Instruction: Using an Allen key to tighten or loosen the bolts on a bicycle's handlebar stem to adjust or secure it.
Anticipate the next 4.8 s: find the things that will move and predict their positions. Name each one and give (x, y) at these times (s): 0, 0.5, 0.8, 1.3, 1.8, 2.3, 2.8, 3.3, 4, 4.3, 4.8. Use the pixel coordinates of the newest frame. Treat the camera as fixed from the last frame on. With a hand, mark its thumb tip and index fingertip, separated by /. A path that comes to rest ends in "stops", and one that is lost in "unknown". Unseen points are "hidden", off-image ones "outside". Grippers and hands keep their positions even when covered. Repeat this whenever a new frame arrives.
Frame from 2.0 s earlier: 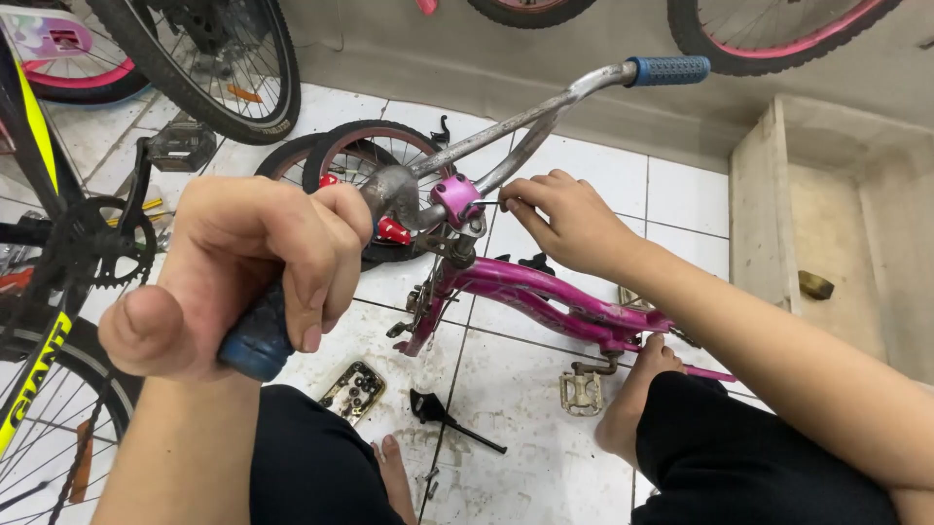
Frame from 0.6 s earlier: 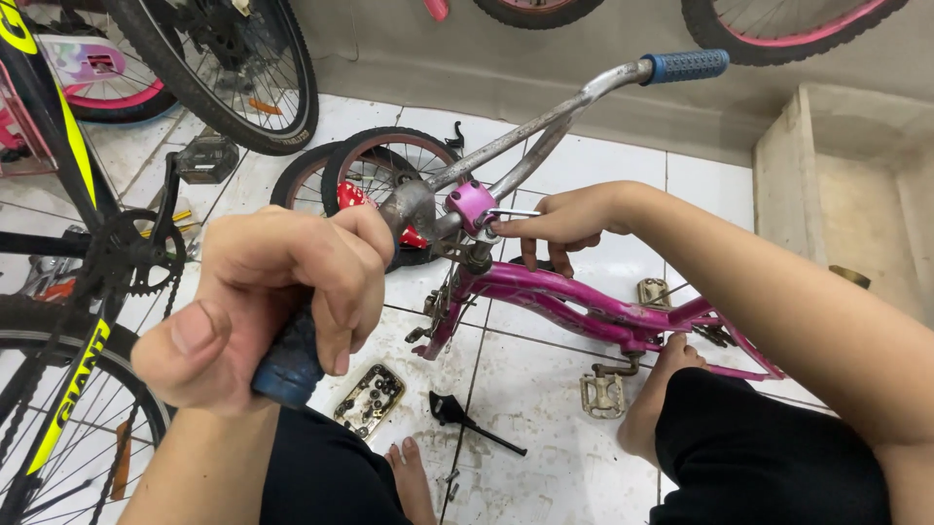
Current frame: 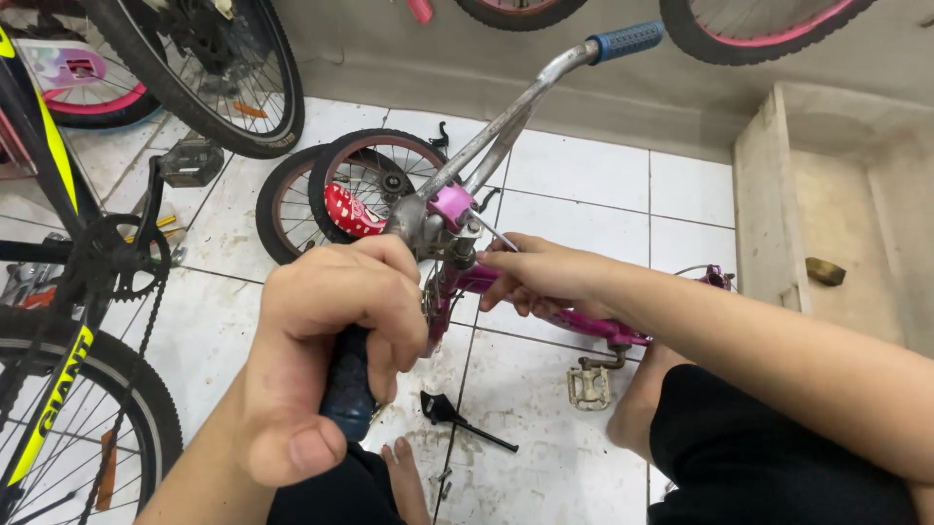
metal Allen key: (505, 241) (526, 263) (473, 236) (469, 227) (506, 197) (505, 214) (493, 213) (492, 214) (491, 208) (495, 204) (478, 202)
pink bicycle frame with silver handlebar: (452, 204) (429, 215) (426, 210) (432, 197) (428, 187) (426, 184) (424, 188) (422, 188) (425, 187) (431, 183) (435, 180)
left hand: (344, 442)/(404, 376) (342, 465)/(404, 396) (361, 479)/(427, 405) (387, 448)/(450, 372) (92, 302)/(276, 302) (115, 299)/(260, 307) (140, 306)/(276, 310) (132, 297)/(273, 314) (150, 314)/(279, 313) (165, 306)/(287, 308) (179, 314)/(296, 303)
right hand: (487, 254)/(480, 268) (492, 233)/(483, 282) (444, 248)/(415, 278) (421, 250)/(399, 267) (496, 217)/(506, 250) (521, 220)/(530, 241) (507, 220)/(512, 240) (508, 222)/(511, 239) (506, 212)/(509, 217) (507, 207)/(510, 219) (483, 209)/(495, 209)

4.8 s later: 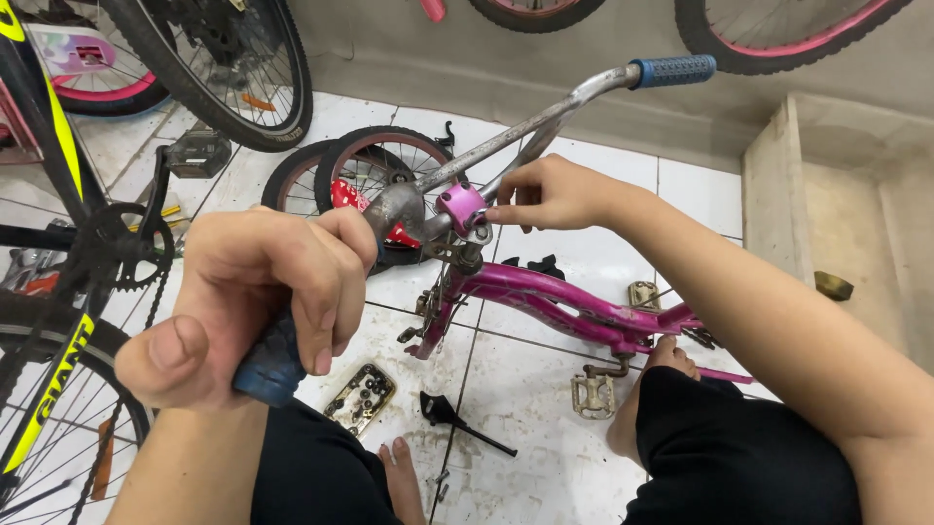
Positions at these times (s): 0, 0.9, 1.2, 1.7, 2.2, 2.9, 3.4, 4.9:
metal Allen key: (487, 210) (494, 231) (503, 250) (495, 247) (488, 252) (512, 206) (504, 206) (493, 194)
pink bicycle frame with silver handlebar: (461, 206) (466, 219) (476, 225) (475, 226) (478, 226) (476, 221) (474, 199) (475, 186)
left hand: (203, 351)/(315, 329) (225, 418)/(314, 404) (248, 460)/(338, 437) (301, 497)/(377, 460) (425, 455)/(397, 488) (372, 433)/(365, 475) (169, 256)/(303, 260) (212, 270)/(323, 268)
right hand: (494, 218)/(505, 218) (500, 222)/(529, 291) (511, 234)/(521, 333) (504, 252)/(480, 307) (489, 264)/(455, 307) (514, 214)/(487, 254) (515, 217)/(511, 247) (510, 196)/(510, 193)

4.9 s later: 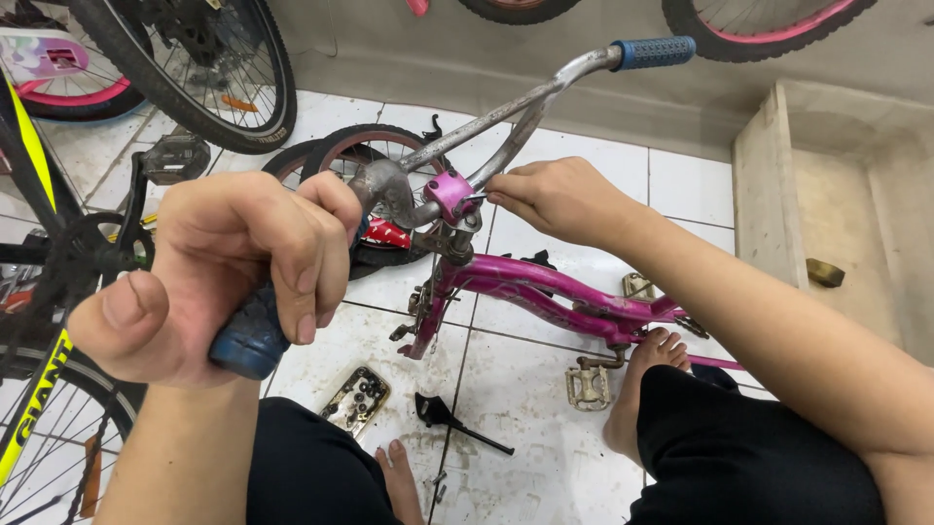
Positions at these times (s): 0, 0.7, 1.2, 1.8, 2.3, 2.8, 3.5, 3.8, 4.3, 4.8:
metal Allen key: (480, 195) (480, 193) (478, 193) (478, 205) (484, 221) (510, 237) (500, 232) (496, 230) (490, 226) (494, 215)
pink bicycle frame with silver handlebar: (450, 194) (453, 194) (450, 199) (454, 208) (458, 210) (461, 213) (464, 217) (455, 223) (443, 213) (443, 202)
left hand: (152, 297)/(291, 284) (186, 317)/(313, 295) (187, 326)/(315, 293) (201, 330)/(324, 306) (217, 421)/(344, 357) (38, 432)/(348, 380) outside/(443, 444) outside/(431, 434) (150, 346)/(286, 328) (123, 330)/(269, 325)
right hand: (497, 197)/(498, 194) (495, 198)/(492, 197) (493, 191)/(495, 194) (490, 201)/(529, 231) (497, 215)/(513, 271) (495, 245)/(504, 309) (471, 220)/(426, 280) (461, 236)/(414, 281) (472, 242)/(465, 250) (502, 227)/(503, 245)

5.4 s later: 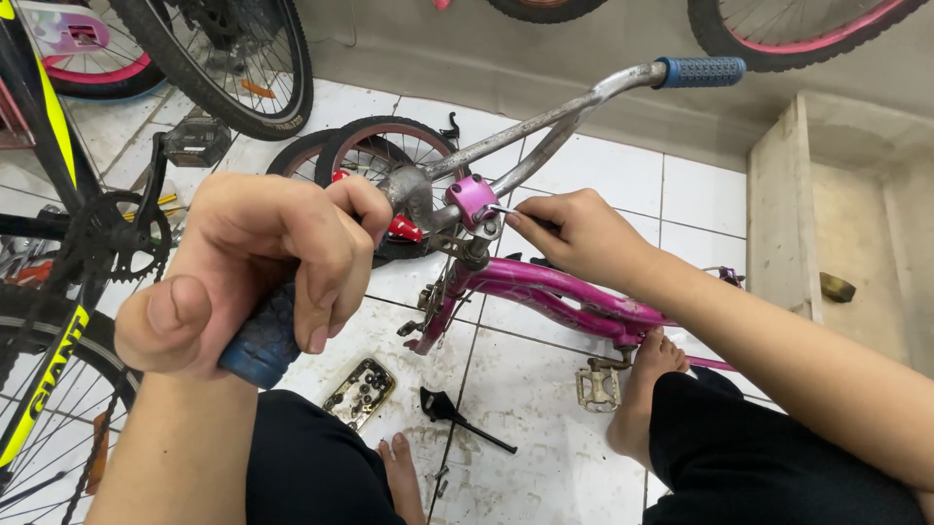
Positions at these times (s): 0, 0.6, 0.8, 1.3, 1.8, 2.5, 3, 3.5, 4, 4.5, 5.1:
metal Allen key: (504, 210) (498, 205) (515, 209) (498, 219) (504, 219) (507, 221) (516, 237) (508, 242) (536, 299) (503, 235) (504, 224)
pink bicycle frame with silver handlebar: (471, 198) (483, 196) (495, 196) (490, 206) (484, 199) (492, 205) (489, 227) (484, 230) (471, 228) (490, 227) (476, 215)
left hand: (205, 303)/(313, 301) (239, 352)/(334, 326) (249, 352)/(338, 335) (197, 478)/(359, 376) (275, 433)/(359, 375) (301, 410)/(382, 372) (330, 449)/(392, 399) (316, 502)/(367, 446) (314, 468)/(372, 417) (481, 476)/(477, 482) (56, 407)/(293, 342)
right hand: (514, 225)/(517, 238) (515, 207)/(513, 202) (519, 220)/(525, 224) (510, 215)/(560, 249) (519, 214)/(561, 252) (521, 218)/(552, 277) (530, 234)/(538, 315) (520, 234)/(541, 309) (506, 240)/(528, 307) (505, 240)/(494, 296) (511, 231)/(501, 262)

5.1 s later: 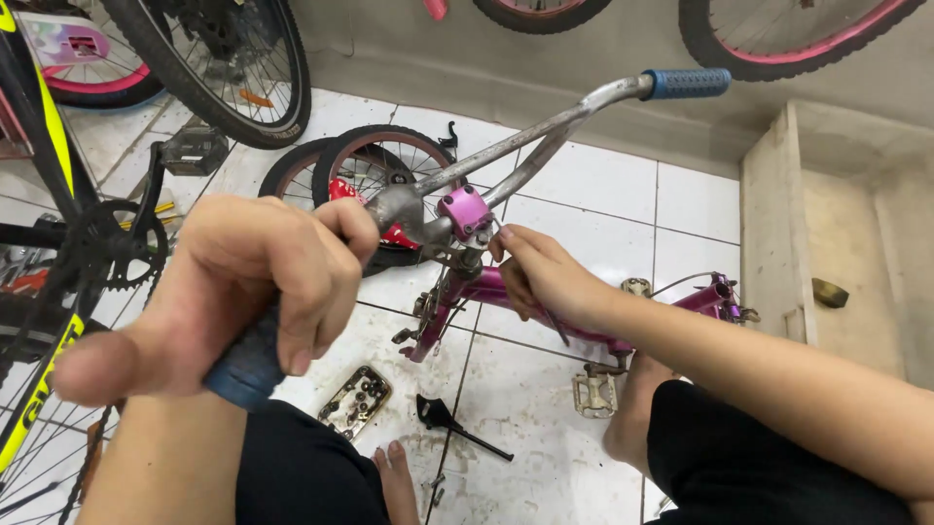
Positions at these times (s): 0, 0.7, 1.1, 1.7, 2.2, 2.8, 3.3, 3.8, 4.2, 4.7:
metal Allen key: (501, 225) (494, 219) (489, 211) (493, 218) (492, 218) (522, 247) (500, 256) (519, 211) (505, 220) (498, 219)
pink bicycle frame with silver handlebar: (466, 210) (453, 201) (466, 200) (466, 205) (464, 202) (459, 223) (461, 213) (470, 203) (487, 201) (477, 200)
left hand: (61, 382)/(288, 334) (129, 356)/(296, 337) (173, 366)/(301, 350) (200, 373)/(304, 351) (258, 372)/(343, 337) (254, 419)/(338, 386) (251, 436)/(343, 395) (243, 373)/(333, 350) (165, 331)/(296, 332) (115, 301)/(274, 321)
right hand: (507, 231)/(498, 262) (503, 225)/(509, 258) (502, 217)/(507, 221) (508, 220)/(535, 243) (501, 226)/(529, 282) (515, 228)/(548, 294) (507, 241)/(493, 299) (531, 219)/(529, 266) (517, 229)/(518, 272) (509, 228)/(520, 272)

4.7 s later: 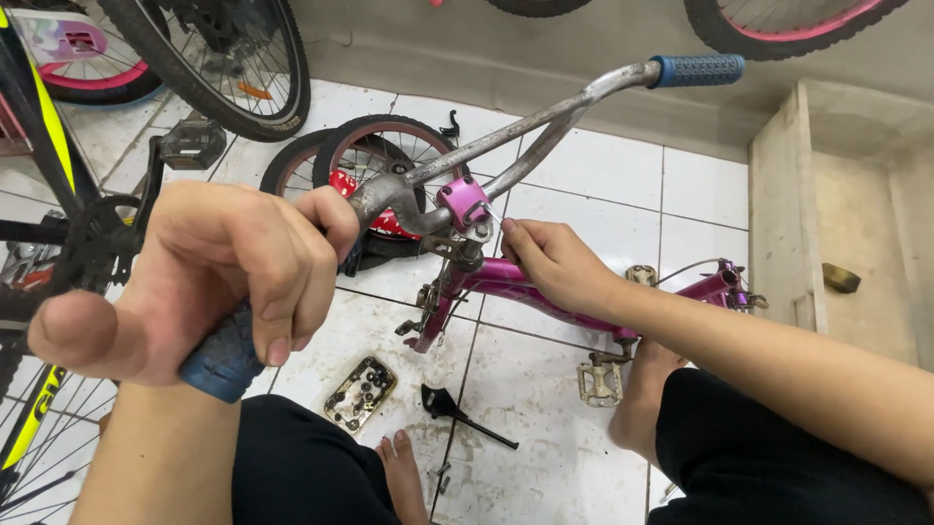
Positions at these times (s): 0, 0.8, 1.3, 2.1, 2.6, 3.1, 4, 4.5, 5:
metal Allen key: (495, 216) (493, 214) (496, 220) (487, 228) (489, 228) (501, 219) (481, 230) (500, 206) (501, 195)
pink bicycle frame with silver handlebar: (464, 201) (464, 206) (456, 213) (466, 217) (465, 222) (463, 221) (455, 226) (453, 210) (460, 205)
left hand: (65, 325)/(259, 330) (104, 330)/(268, 340) (182, 360)/(290, 350) (212, 413)/(323, 364) (205, 412)/(310, 367) (209, 409)/(314, 365) (203, 398)/(307, 353) (145, 225)/(291, 241) outside/(275, 222)
right hand: (506, 226)/(519, 269) (508, 221)/(527, 251) (511, 225)/(535, 261) (495, 231)/(503, 275) (498, 233)/(519, 277) (513, 222)/(533, 275) (493, 242)/(527, 282) (517, 210)/(521, 239) (515, 197)/(521, 233)

